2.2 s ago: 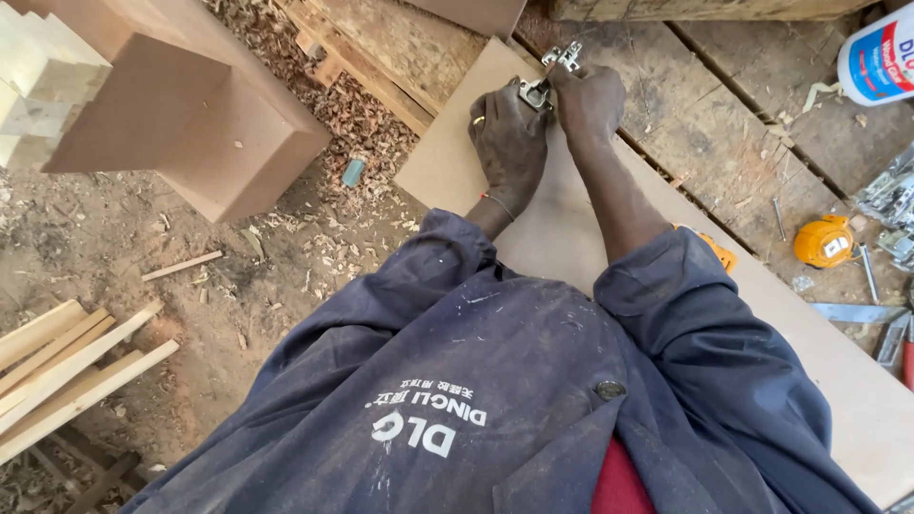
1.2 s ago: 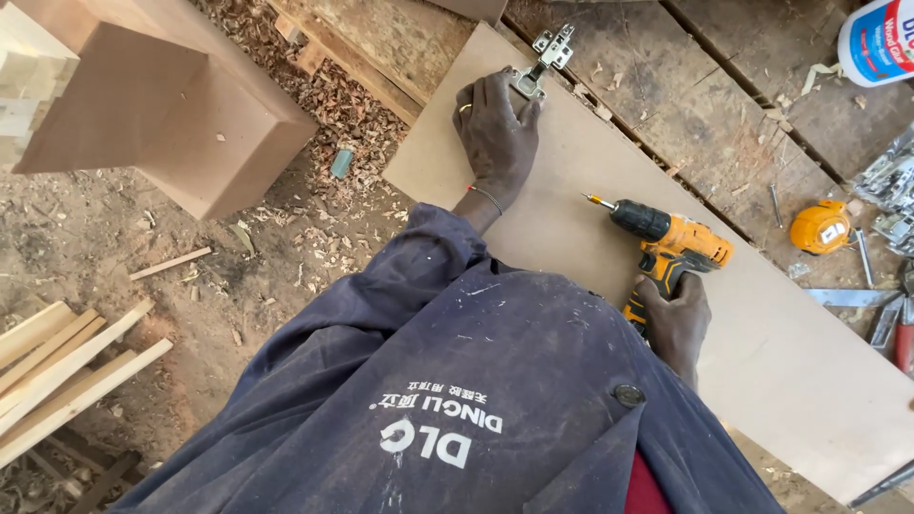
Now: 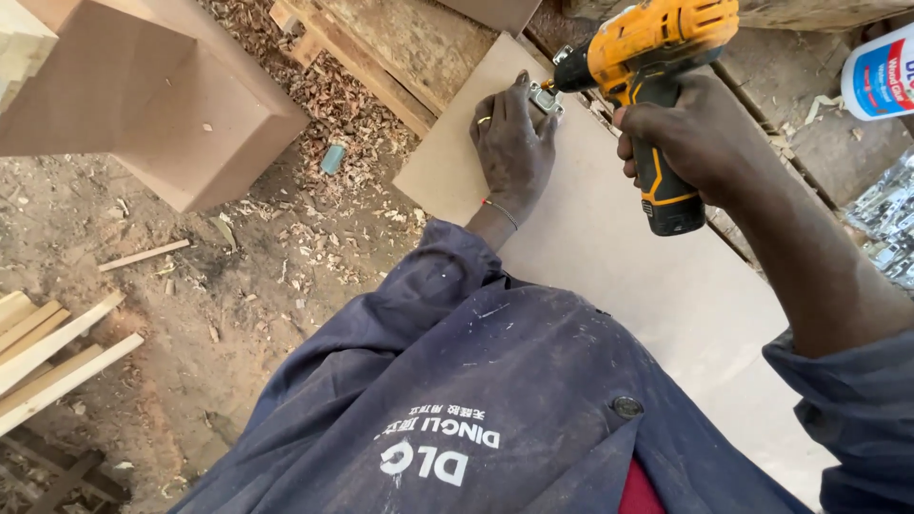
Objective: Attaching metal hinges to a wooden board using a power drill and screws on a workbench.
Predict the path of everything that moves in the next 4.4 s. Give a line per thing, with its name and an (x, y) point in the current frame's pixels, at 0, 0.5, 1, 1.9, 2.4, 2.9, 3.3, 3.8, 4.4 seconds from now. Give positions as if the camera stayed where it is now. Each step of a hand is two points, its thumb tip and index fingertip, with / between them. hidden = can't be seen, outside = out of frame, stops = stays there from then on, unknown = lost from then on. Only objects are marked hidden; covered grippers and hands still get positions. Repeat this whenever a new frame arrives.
orange and black cordless drill: (650, 79) (627, 85) (607, 89) (609, 87) (605, 92) (598, 85) (655, 144) (661, 241) (662, 239)
silver cabinet hinge: (547, 94) (544, 100) (543, 105) (541, 104) (540, 105) (544, 101) (547, 94) (551, 85) (582, 71)
left hand: (557, 117)/(527, 77) (555, 119)/(527, 79) (556, 122)/(523, 79) (554, 122)/(523, 81) (553, 122)/(522, 81) (553, 118)/(520, 72) (554, 114)/(524, 70) (557, 96)/(512, 50) (572, 85)/(561, 75)
right hand: (620, 122)/(622, 124) (598, 114)/(603, 120) (604, 128)/(607, 135) (610, 123)/(612, 130) (605, 125)/(610, 131) (592, 120)/(599, 128) (627, 175)/(629, 163) (659, 257)/(655, 280) (665, 263)/(669, 276)

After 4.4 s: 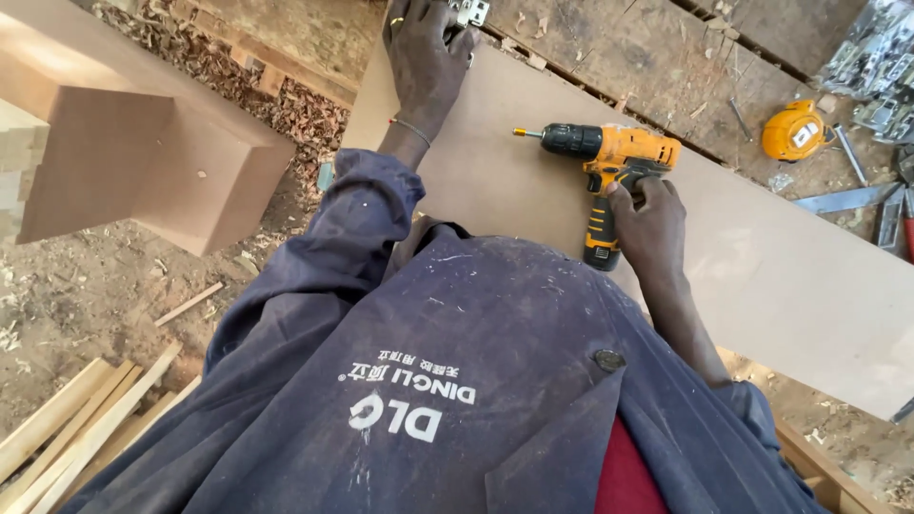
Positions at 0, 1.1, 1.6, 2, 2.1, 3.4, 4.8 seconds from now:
silver cabinet hinge: (467, 11) (451, 39) (452, 42) (460, 22) (461, 24) (456, 37) (456, 37)
left hand: (471, 30)/(454, 23) (466, 62)/(419, 21) (469, 61)/(433, 18) (453, 62)/(454, 24) (467, 59)/(459, 34) (636, 120)/(645, 78) (573, 203)/(586, 186)
right hand: (616, 185)/(628, 198) (472, 33)/(466, 26) (475, 43)/(447, 23) (772, 152)/(780, 131) (821, 192)/(821, 178) outside (588, 199)/(607, 178)

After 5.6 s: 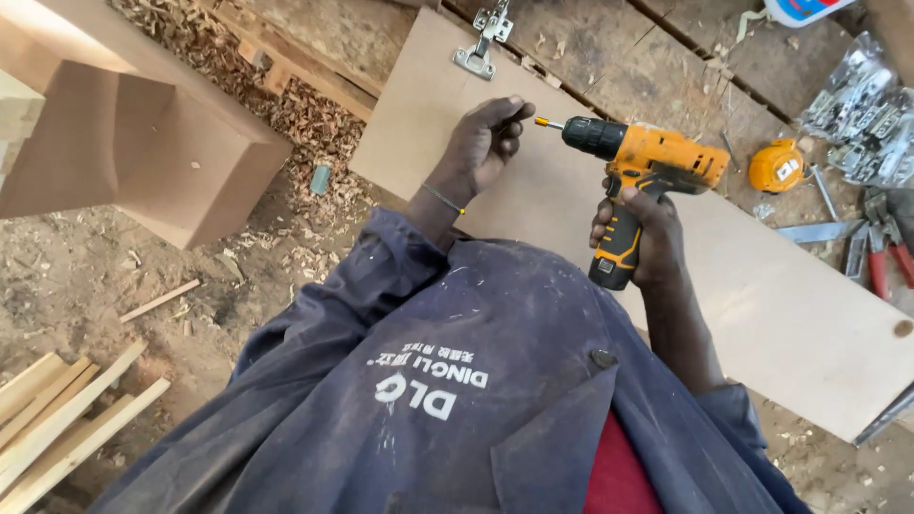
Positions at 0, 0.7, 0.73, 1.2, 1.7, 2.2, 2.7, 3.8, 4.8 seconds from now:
orange and black cordless drill: (640, 171) (651, 170) (651, 167) (651, 141) (638, 89) (586, 34) (569, 30) (542, 41) (626, 171)
small dark screw: (526, 114) (533, 116) (533, 113) (521, 98) (505, 75) (471, 53) (471, 60) hidden hidden
left hand: (518, 107)/(517, 108) (532, 111)/(529, 112) (532, 112)/(528, 113) (526, 99)/(521, 102) (473, 60)/(479, 68) (472, 70)/(474, 88) (481, 44)/(465, 84) (455, 66)/(457, 81) (487, 81)/(497, 65)
right hand: (625, 198)/(607, 194) (638, 192)/(610, 184) (638, 191)/(611, 183) (628, 167)/(604, 161) (620, 103)/(605, 115) (558, 60)/(559, 66) (548, 64)/(558, 81) (537, 79)/(556, 101) (614, 178)/(617, 201)

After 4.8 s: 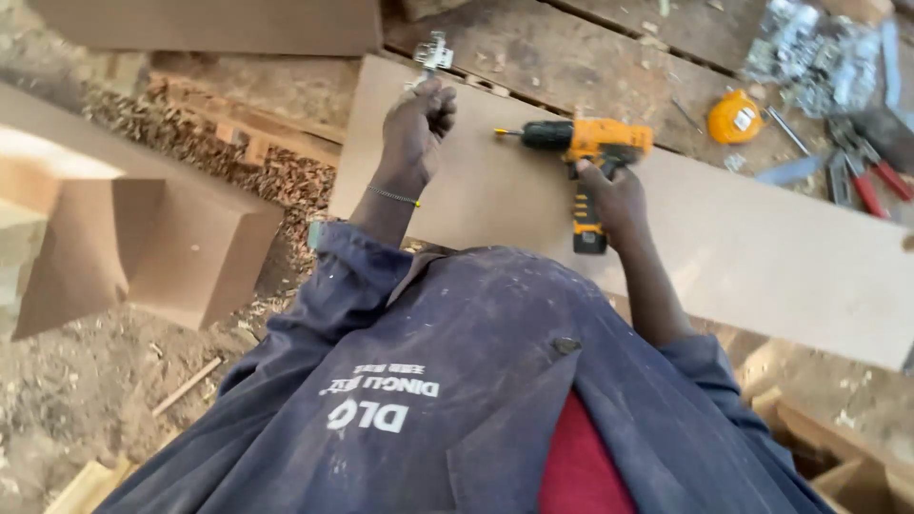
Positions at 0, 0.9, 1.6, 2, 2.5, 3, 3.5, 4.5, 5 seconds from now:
orange and black cordless drill: (594, 153) (575, 144) stops
silver cabinet hinge: hidden (829, 90) (803, 194) (878, 238) outside outside outside outside outside
left hand: (442, 101)/(448, 84) (711, 182)/(713, 181) (774, 213)/(772, 216) (836, 251)/(816, 247) outside (900, 244)/(896, 246) (908, 229)/(895, 224) (889, 235)/(885, 229) (873, 231)/(887, 226)
right hand: (583, 162)/(592, 183) (818, 111)/(837, 127) (805, 219)/(790, 197) (900, 249)/(858, 242) outside outside (913, 247)/(907, 248) outside outside

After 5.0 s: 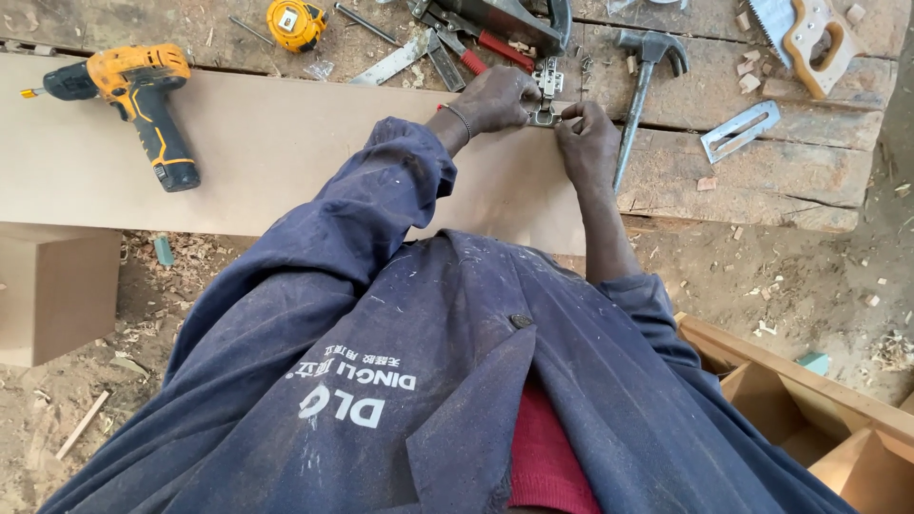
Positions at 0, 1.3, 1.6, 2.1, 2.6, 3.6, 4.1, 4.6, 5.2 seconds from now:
orange and black cordless drill: (134, 90) (134, 90) (134, 90) (134, 90) (134, 90) (134, 90) (134, 90) (144, 96) (338, 131)
left hand: (519, 113)/(537, 105) (520, 110)/(529, 111) (531, 106)/(530, 108) (530, 118)/(534, 112) (527, 110)/(522, 120) (520, 120)/(523, 110) (329, 147)/(319, 138) (153, 215)/(121, 205) (209, 152)/(183, 140)
right hand: (561, 124)/(565, 120) (564, 124)/(561, 111) (566, 123)/(563, 109) (568, 123)/(564, 109) (567, 125)/(563, 110) (579, 120)/(578, 103) (374, 146)/(367, 143) (135, 164)/(162, 141) (307, 183)/(323, 171)

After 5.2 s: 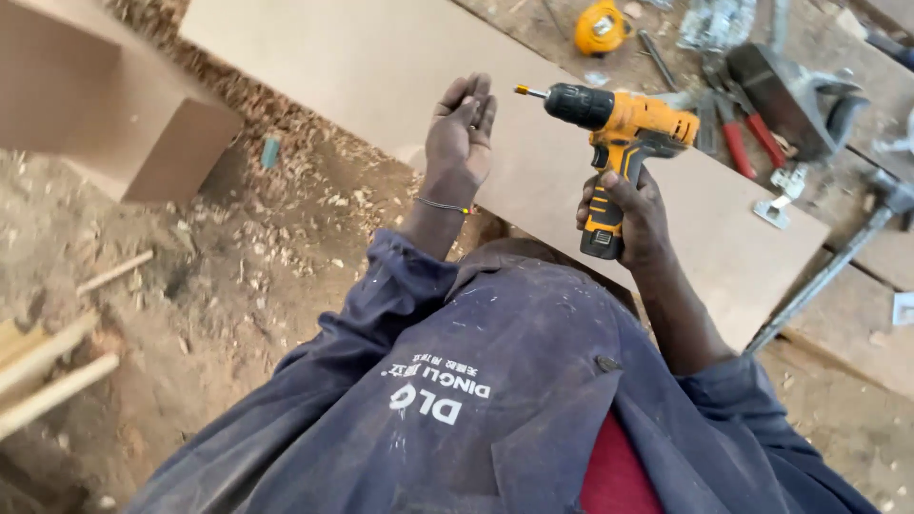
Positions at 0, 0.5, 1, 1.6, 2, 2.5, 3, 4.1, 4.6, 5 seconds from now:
orange and black cordless drill: (623, 144) (682, 202) (733, 239) (749, 251) (746, 258) (751, 248) (823, 194) (794, 129) (771, 140) (762, 133)
small dark screw: (478, 93) (593, 120) (647, 150) (696, 184) (696, 198) (708, 187) hidden hidden hidden hidden
left hand: (475, 107)/(464, 87) (590, 121)/(596, 99) (647, 147)/(656, 130) (645, 267)/(641, 280) (636, 311)/(614, 294) (494, 353)/(485, 345) (531, 335)/(532, 327) (552, 303)/(533, 310) (565, 291)/(553, 288) (535, 308)/(532, 301)
right hand: (605, 181)/(606, 174) (658, 228)/(662, 227) (709, 262)/(713, 260) (747, 274)/(736, 272) (746, 275)/(737, 277) (750, 274)/(737, 276) (840, 220)/(809, 204) (772, 158)/(792, 133) (746, 175)/(760, 152) (723, 168)/(752, 144)

